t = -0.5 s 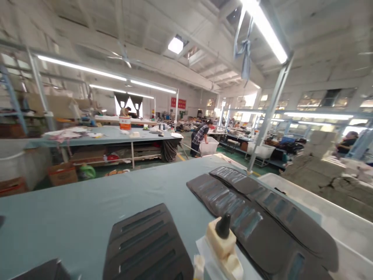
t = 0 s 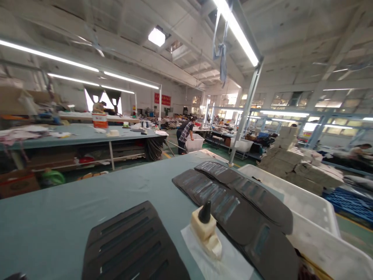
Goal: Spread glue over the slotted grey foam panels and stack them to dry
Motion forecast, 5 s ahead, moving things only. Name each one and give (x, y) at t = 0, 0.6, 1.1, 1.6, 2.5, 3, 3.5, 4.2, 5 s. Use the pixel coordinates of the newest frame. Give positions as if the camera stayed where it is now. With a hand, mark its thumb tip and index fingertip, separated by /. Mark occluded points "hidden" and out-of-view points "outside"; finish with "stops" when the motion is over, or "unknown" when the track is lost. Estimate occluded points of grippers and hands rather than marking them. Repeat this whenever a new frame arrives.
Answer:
yellow-handled glue brush: (178, 275) outside (191, 278) (195, 275) (224, 245) (224, 265) outside hidden outside

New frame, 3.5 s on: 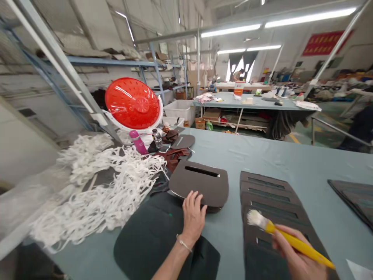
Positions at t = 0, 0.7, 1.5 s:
yellow-handled glue brush: (295, 260) (180, 158) (224, 206)
left hand: (203, 207)/(204, 197) (197, 203)/(199, 191) (191, 191)/(195, 187)

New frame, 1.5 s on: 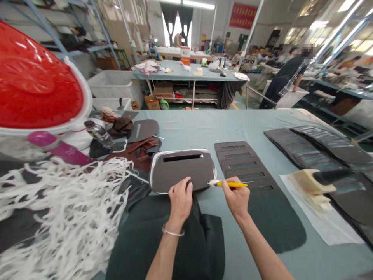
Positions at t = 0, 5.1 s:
yellow-handled glue brush: (227, 184) outside
slotted grey foam panel: (182, 171) (278, 195)
left hand: (189, 184)/(190, 178) outside/(360, 212)
right hand: (222, 183)/(222, 187) outside/(359, 196)

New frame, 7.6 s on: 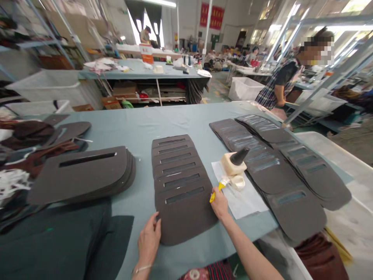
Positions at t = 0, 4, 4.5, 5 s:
yellow-handled glue brush: (217, 191) (260, 193) hidden hidden
dark green fabric piece: (55, 243) (55, 243) (55, 243) outside
left hand: (158, 222)/(158, 214) (160, 235)/(163, 248) (128, 278)/(134, 279) outside/(44, 276)
right hand: (215, 197)/(213, 194) (256, 190)/(253, 188) unknown

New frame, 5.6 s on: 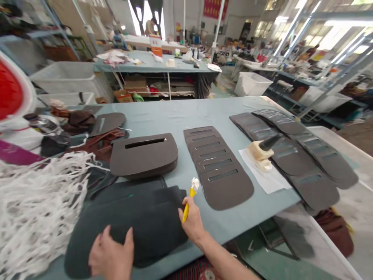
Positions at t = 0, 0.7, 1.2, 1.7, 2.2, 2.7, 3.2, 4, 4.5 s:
yellow-handled glue brush: (189, 202) (261, 184) (260, 177) (193, 150) (111, 141) (173, 128) (135, 165) (120, 144) (120, 139)
dark green fabric piece: (149, 226) (230, 204) (229, 202) (237, 195) stops
left hand: (134, 223)/(120, 222) (220, 207)/(209, 197) (222, 207)/(219, 199) (163, 180)/(165, 171) (142, 171)/(146, 163) (144, 168)/(148, 161) (115, 158)/(121, 154) (130, 164)/(133, 158) (130, 164)/(134, 159)
right hand: (181, 211)/(182, 206) (260, 193)/(255, 187) (257, 184)/(255, 181) (189, 150)/(188, 148) (106, 141)/(107, 143) (172, 127)/(172, 130) (133, 164)/(133, 165) (124, 142)/(122, 142) (124, 137)/(122, 137)

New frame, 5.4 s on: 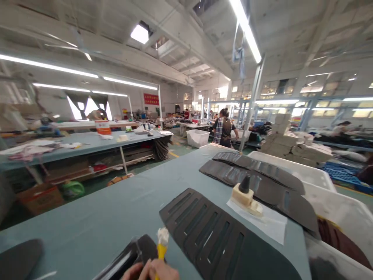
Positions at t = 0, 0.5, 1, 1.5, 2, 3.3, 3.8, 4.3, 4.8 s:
yellow-handled glue brush: (161, 247) (162, 271) (267, 259) (284, 241) (268, 234) stops
slotted grey foam panel: (128, 263) outside outside outside outside outside outside outside outside
right hand: (154, 268)/(146, 272) outside (262, 269)/(259, 264) (282, 247)/(281, 244) (269, 242)/(267, 240) stops

